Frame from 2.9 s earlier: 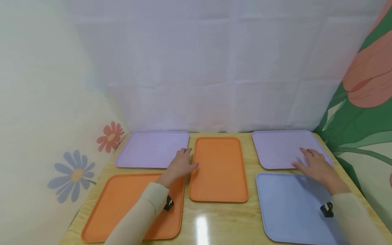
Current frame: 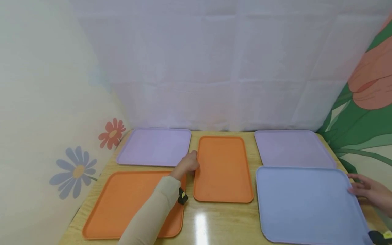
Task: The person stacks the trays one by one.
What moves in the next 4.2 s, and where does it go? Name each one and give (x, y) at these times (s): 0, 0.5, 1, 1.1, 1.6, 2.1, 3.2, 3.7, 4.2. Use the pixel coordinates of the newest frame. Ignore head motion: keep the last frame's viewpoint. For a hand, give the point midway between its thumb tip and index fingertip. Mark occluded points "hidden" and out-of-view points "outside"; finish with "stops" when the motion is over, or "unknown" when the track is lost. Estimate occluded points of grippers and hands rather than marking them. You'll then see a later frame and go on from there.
blue tray: hidden hidden hidden (269, 170) (256, 166) (246, 159) (233, 156) (229, 157) (232, 166)
left hand: (184, 158) (185, 159) (186, 161) (186, 161) (186, 161) (186, 159) (192, 153) (187, 151) (190, 154)

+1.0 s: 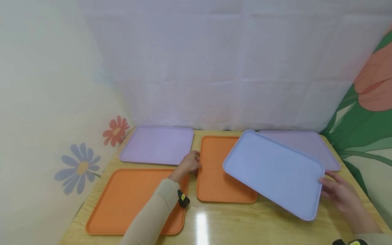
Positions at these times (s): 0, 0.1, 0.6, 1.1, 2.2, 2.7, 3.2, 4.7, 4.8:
blue tray: hidden (272, 171) (258, 166) (249, 159) (236, 155) (232, 156) (234, 166) (231, 168) (230, 169)
left hand: (188, 160) (188, 160) (188, 160) (188, 158) (194, 152) (189, 150) (192, 152) (192, 157) (192, 157)

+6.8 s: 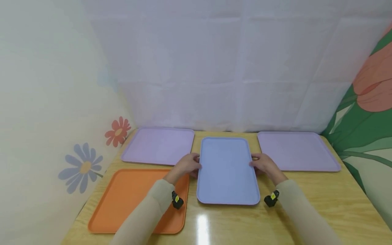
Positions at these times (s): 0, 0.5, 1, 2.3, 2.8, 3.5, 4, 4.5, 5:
orange tray: (141, 200) (141, 200) (141, 200) (141, 200) (142, 199) (143, 198) (140, 195) (142, 183) (165, 162)
left hand: (189, 161) (169, 159) (130, 169) (97, 191) unknown
right hand: (238, 160) (238, 159) (238, 157) (237, 158) (237, 158) (237, 158) (238, 158) (240, 158) (229, 163)

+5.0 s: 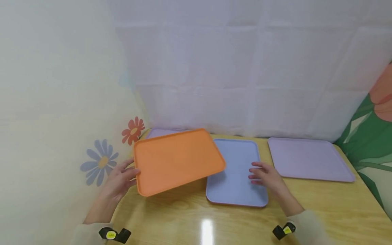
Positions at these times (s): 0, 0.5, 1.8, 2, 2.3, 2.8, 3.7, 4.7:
orange tray: (178, 161) (202, 148) (223, 152) (225, 155) (228, 163) (233, 172) (237, 167) (237, 170)
left hand: (128, 162) (153, 158) (181, 166) (179, 164) (180, 163) (191, 160) (197, 157) (199, 159)
right hand: (239, 166) (227, 166) (235, 160) (239, 159) (245, 162) (249, 163) (247, 158) (247, 162)

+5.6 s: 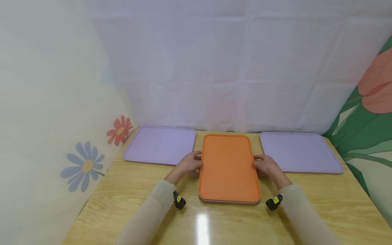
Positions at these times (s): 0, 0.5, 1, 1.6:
left hand: (189, 157) (162, 146) (136, 142) (130, 142)

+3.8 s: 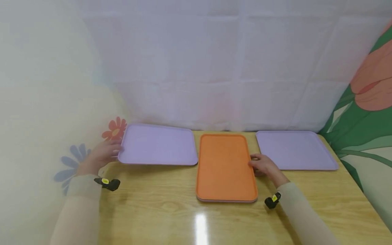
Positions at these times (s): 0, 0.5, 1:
lavender tray: (158, 144) (156, 139) (167, 136)

